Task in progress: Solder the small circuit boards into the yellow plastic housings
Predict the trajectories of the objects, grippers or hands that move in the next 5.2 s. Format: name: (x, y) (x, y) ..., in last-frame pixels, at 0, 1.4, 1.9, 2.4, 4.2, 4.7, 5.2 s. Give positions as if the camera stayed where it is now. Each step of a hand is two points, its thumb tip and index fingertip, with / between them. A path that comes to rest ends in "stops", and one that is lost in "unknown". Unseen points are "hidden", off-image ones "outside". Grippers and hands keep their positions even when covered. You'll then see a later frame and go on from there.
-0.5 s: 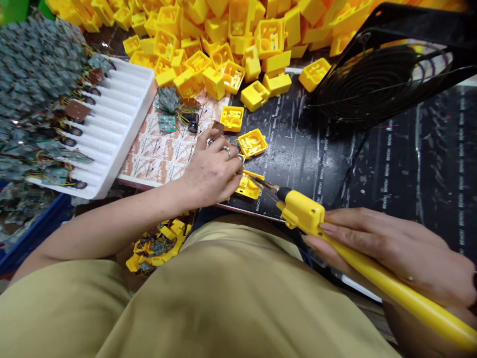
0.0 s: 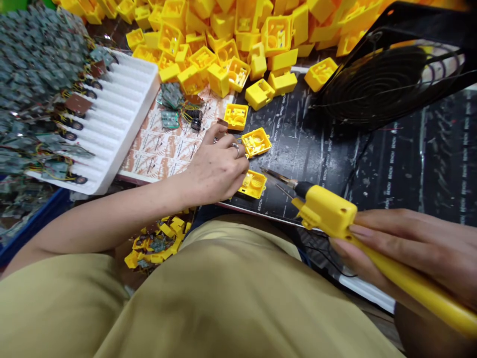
yellow soldering gun: (332, 214) (335, 202) (330, 213) (324, 225) hidden hidden (381, 163)
yellow plastic housing: (253, 184) (253, 184) (253, 184) (253, 184) (235, 199) hidden hidden
yellow plastic housing: hidden (226, 187) (229, 190) hidden (205, 215) hidden hidden
yellow plastic housing: (256, 142) (256, 142) (256, 142) (256, 142) (238, 154) hidden hidden
yellow plastic housing: (236, 116) (236, 116) (236, 116) (236, 116) (236, 116) (235, 147) (234, 180)
yellow plastic housing: (259, 94) (259, 94) (259, 94) (259, 94) (259, 94) (260, 97) (260, 175)
left hand: (245, 170)/(235, 174) (229, 174)/(230, 177) (233, 189)/(236, 193) (236, 178)/(229, 185) (232, 209)/(237, 186) (260, 119)/(263, 86) (247, 203)/(262, 156)
right hand: (329, 235)/(337, 229) (338, 223)/(369, 185) unknown

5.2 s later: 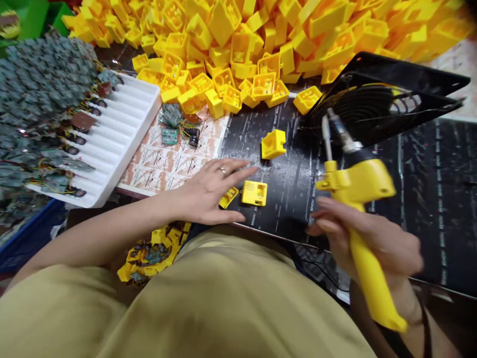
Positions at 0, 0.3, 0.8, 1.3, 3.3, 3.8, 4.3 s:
yellow soldering gun: (359, 189) (268, 173) (297, 176) (349, 147) (262, 162) (270, 190) (281, 223)
yellow plastic housing: (229, 197) (226, 188) (227, 187) (242, 196) (235, 188) stops
yellow plastic housing: (254, 193) (251, 190) (267, 202) (264, 203) (251, 197) (258, 198) (258, 198)
small green circuit board with wires: (169, 136) (169, 136) (169, 136) (169, 136) (196, 179) (223, 164) (223, 163)
left hand: (242, 219)/(256, 175) (227, 199)/(227, 172) (226, 205)/(237, 170) (254, 223)/(260, 187) (219, 166)/(218, 166) (217, 184)/(220, 186) (222, 186)/(221, 186)
right hand: (306, 222)/(302, 206) (257, 207)/(253, 194) (270, 218)/(270, 195) (279, 190)/(292, 168) (237, 201)/(242, 178) unknown

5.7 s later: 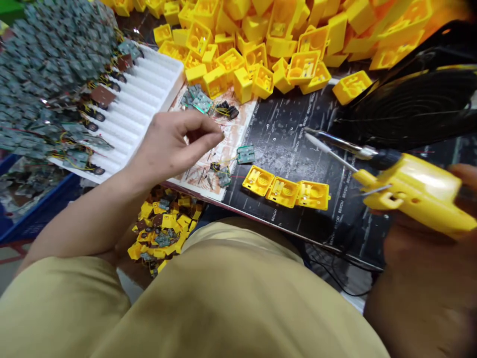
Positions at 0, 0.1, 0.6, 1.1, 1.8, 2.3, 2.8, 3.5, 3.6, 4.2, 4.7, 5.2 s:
yellow soldering gun: hidden hidden hidden (314, 152) (260, 136) (328, 157) (370, 220) (315, 217) (309, 216) (338, 211) (363, 169) (313, 169)
yellow plastic housing: (258, 181) (258, 181) (258, 181) (258, 181) (258, 181) (258, 181) (258, 181) (258, 181) (258, 181) (258, 181) (258, 181) (216, 205)
yellow plastic housing: (313, 195) (313, 195) (313, 195) (313, 195) (313, 195) (313, 195) (313, 195) (313, 195) (313, 195) (313, 195) (314, 196) (299, 197)
small green circuit board with wires: (245, 155) (245, 155) (245, 155) (235, 159) (214, 144) stops
small green circuit board with wires: (224, 178) (224, 178) (222, 177) (226, 178) (223, 177) (235, 178) hidden hidden hidden hidden hidden hidden
left hand: (222, 138)/(221, 144) (204, 160)/(205, 161) (212, 173)/(217, 165) (222, 166)/(221, 172) (195, 154)/(208, 141) (238, 168)/(239, 169) (246, 168)/(245, 172) (249, 170)/(247, 171) (250, 171)/(247, 172) (248, 171)/(246, 172) (247, 169)/(245, 170) (213, 218)/(233, 204)

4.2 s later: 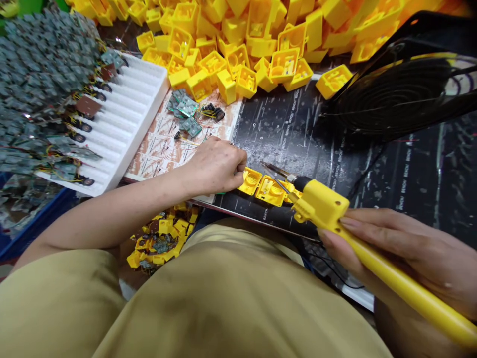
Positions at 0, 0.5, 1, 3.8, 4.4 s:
yellow soldering gun: (323, 207) (344, 163) (298, 167) hidden (282, 157)
yellow plastic housing: (250, 181) (250, 181) (207, 208) hidden hidden
yellow plastic housing: (271, 191) (271, 191) (267, 191) (252, 184) (251, 186)
yellow plastic housing: (293, 192) (301, 193) (287, 195) (282, 191) hidden
left hand: (236, 172)/(235, 173) (236, 170)/(235, 171) (202, 221)/(222, 206) (239, 173)/(238, 174) (235, 173)/(238, 170)
right hand: (335, 233)/(347, 221) (293, 206)/(303, 189) (272, 205)/(276, 188) unknown

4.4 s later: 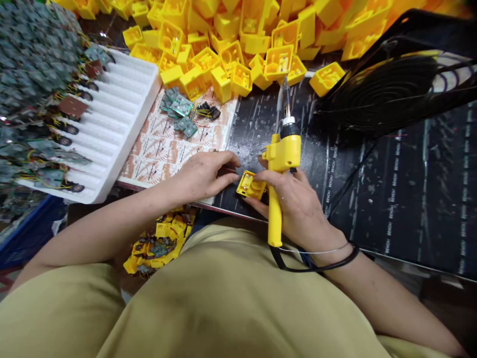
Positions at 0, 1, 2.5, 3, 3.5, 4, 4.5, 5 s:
yellow soldering gun: (282, 156) (321, 156) (319, 227) (305, 224) (378, 171) (311, 160) (304, 158) (320, 153)
yellow plastic housing: hidden (284, 190) (285, 190) (285, 190) (285, 190) (284, 192) (264, 186) (276, 178)
yellow plastic housing: hidden hidden hidden hidden hidden hidden (200, 81) (243, 138)
left hand: (234, 172)/(237, 169) (238, 180)/(240, 180) (237, 180)/(233, 184) (238, 179)/(233, 182) (238, 181)/(233, 182) (245, 203)/(259, 178) (214, 92)/(211, 77) (245, 172)/(254, 150)
right hand: (254, 196)/(256, 179) (263, 201)/(278, 176) (326, 247)/(327, 229) (319, 247)/(328, 249) (326, 203)/(324, 189) (285, 204)/(287, 186) (262, 197)/(269, 177) (270, 193)/(284, 170)

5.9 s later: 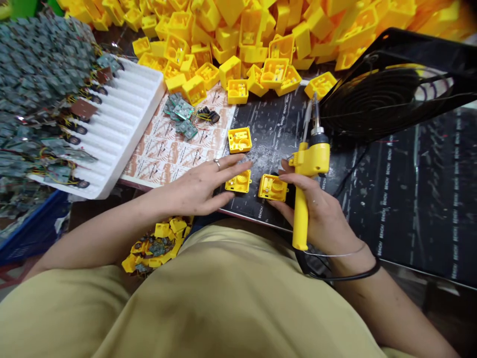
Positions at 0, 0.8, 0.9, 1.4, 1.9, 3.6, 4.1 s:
yellow soldering gun: (311, 161) (326, 158) (329, 159) (313, 130) (284, 125) hidden (296, 223)
small green circuit board with wires: (186, 129) (209, 130) (214, 131) (234, 131) (238, 163) hidden hidden
bunch of wired circuit boards: (180, 108) (203, 102) (206, 101) (216, 143) (196, 136) (187, 120) (187, 120)
left hand: (230, 191)/(252, 166) (213, 117)/(213, 108) (216, 108)/(211, 106) (212, 71)/(224, 82) (207, 140)/(211, 136) (235, 182)/(235, 183) (233, 183)/(232, 184)
right hand: (274, 202)/(281, 179) (274, 199)/(287, 174) (276, 198)/(288, 176) (248, 189)/(274, 156) (241, 168)/(264, 148) unknown

